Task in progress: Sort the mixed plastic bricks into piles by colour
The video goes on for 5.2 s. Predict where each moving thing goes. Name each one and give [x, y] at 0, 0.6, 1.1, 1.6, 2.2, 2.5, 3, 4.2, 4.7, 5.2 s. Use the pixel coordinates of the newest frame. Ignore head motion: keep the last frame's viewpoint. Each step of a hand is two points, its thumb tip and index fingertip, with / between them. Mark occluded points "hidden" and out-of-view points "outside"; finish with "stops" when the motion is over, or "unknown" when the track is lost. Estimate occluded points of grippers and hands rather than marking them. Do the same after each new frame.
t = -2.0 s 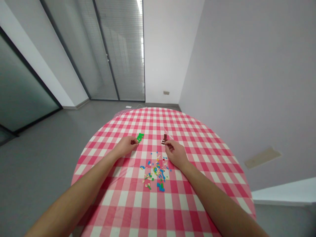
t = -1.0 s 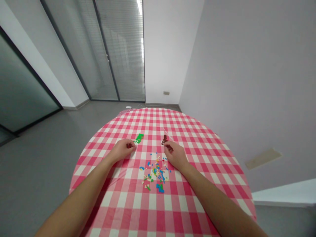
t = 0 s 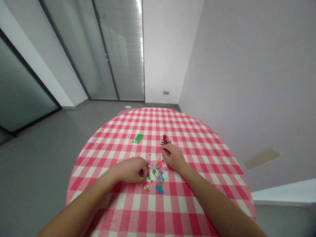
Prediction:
small green brick: [145, 180] [145, 179] [133, 147] [134, 144] stops
small green brick: hidden hidden [150, 181] [150, 181] [150, 181] [150, 181] [150, 181] [149, 178] [155, 159] [153, 157]
left hand: [143, 180]/[142, 183] [143, 178]/[141, 183] [133, 147]/[132, 150] [134, 145]/[134, 148] [134, 144]/[133, 148] [135, 143]/[133, 148] unknown
right hand: [163, 150]/[159, 148] [163, 150]/[160, 148] [163, 149]/[160, 148] [164, 149]/[160, 148] [164, 149]/[160, 148] [163, 151]/[159, 150] [158, 172]/[155, 177] [153, 176]/[153, 179] [154, 159]/[157, 159] [153, 157]/[160, 156]

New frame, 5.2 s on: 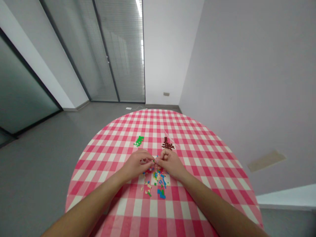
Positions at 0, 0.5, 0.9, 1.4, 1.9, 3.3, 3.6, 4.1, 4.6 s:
small green brick: [155, 161] [137, 146] [136, 147] [136, 146] [136, 146] [136, 146] [136, 146] hidden hidden
small green brick: [155, 184] [155, 184] [155, 184] [155, 184] [154, 184] [156, 159] [156, 159] [143, 150] [137, 147]
left hand: [153, 161]/[155, 162] [137, 148]/[137, 149] [135, 148]/[136, 150] [135, 147]/[136, 150] [136, 147]/[137, 149] [155, 161]/[156, 163] [154, 161]/[157, 161] [142, 150]/[142, 151] [136, 149]/[136, 149]
right hand: [154, 160]/[161, 159] [158, 157]/[163, 157] [157, 163]/[160, 162] [163, 181]/[159, 186] [158, 185]/[154, 189] [157, 161]/[155, 161] [155, 162]/[159, 159] [163, 155]/[161, 156] [165, 152]/[162, 149]

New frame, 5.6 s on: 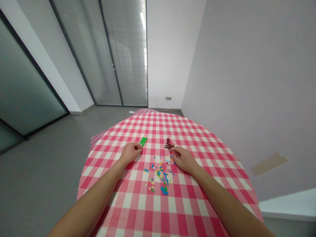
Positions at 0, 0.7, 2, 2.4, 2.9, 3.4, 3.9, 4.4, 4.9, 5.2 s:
small green brick: [165, 188] [165, 188] [165, 188] [165, 188] [164, 188] [162, 186] [161, 168] [161, 161] stops
left hand: [141, 149]/[142, 150] [141, 150]/[142, 151] [143, 148]/[141, 151] [143, 148]/[141, 151] [143, 148]/[141, 151] [142, 148]/[141, 152] [146, 149]/[146, 151] [160, 161]/[162, 164] [158, 160]/[159, 164] [158, 160]/[160, 165]
right hand: [173, 154]/[170, 151] [173, 154]/[170, 152] [169, 183]/[164, 184] [170, 187]/[164, 191] [169, 188]/[165, 192] [165, 184]/[164, 188] [163, 165]/[162, 169] [163, 160]/[162, 164] [162, 163]/[159, 162] [163, 163]/[159, 164]

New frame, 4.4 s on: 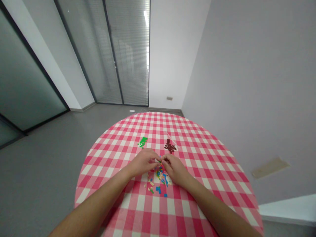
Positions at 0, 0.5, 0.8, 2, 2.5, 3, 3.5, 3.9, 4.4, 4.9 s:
small green brick: [161, 162] [159, 162] [160, 162] [137, 145] [138, 146] stops
small green brick: [152, 191] [152, 191] [152, 191] [152, 191] [152, 191] [152, 191] [151, 191] [151, 192] [151, 191] [156, 176]
left hand: [160, 162]/[162, 165] [157, 160]/[159, 165] [158, 161]/[159, 166] [138, 146]/[138, 147] [137, 147]/[139, 149] [137, 147]/[139, 146] [137, 147]/[139, 147] [138, 146]/[139, 149] [136, 147]/[139, 147] [135, 144]/[137, 144]
right hand: [163, 161]/[162, 165] [162, 164]/[158, 163] [163, 164]/[159, 165] [167, 158]/[164, 154] [167, 158]/[165, 154] [165, 162]/[162, 161] [153, 192]/[153, 193] [152, 195]/[151, 195] [152, 193]/[150, 193] [159, 178]/[157, 182]

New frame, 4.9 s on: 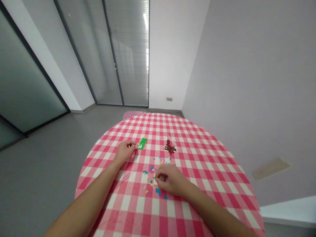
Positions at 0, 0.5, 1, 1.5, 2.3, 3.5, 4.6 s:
small green brick: [156, 177] [159, 166] [158, 165] [137, 145] [137, 147] stops
small green brick: hidden hidden hidden hidden hidden [162, 184] [161, 163]
left hand: [135, 145]/[136, 145] [156, 162]/[157, 161] [156, 163]/[158, 166] [136, 145]/[137, 147] [136, 147]/[138, 149] [136, 148]/[138, 150] [161, 163]/[162, 162]
right hand: [159, 180]/[157, 183] [162, 167]/[162, 167] [161, 166]/[163, 169] [164, 164]/[165, 165] [167, 177]/[163, 180] [167, 186]/[162, 187] [163, 164]/[164, 159]

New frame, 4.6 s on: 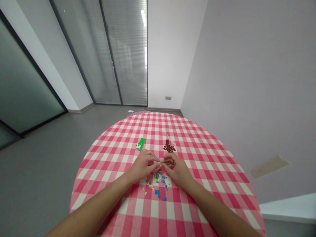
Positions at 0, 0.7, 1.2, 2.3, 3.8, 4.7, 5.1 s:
small green brick: [160, 163] [160, 165] [136, 145] [135, 149] stops
small green brick: hidden hidden hidden hidden [157, 172] [161, 162] [159, 163]
left hand: [160, 164]/[161, 163] [160, 166]/[161, 166] [137, 146]/[136, 146] [134, 149]/[136, 149] [135, 145]/[136, 148] [158, 163]/[159, 163] [159, 164]/[160, 165]
right hand: [162, 164]/[163, 160] [161, 166]/[163, 164] [164, 161]/[166, 163] [165, 162]/[165, 164] [161, 173]/[156, 174] [161, 163]/[162, 162] [161, 164]/[163, 163]

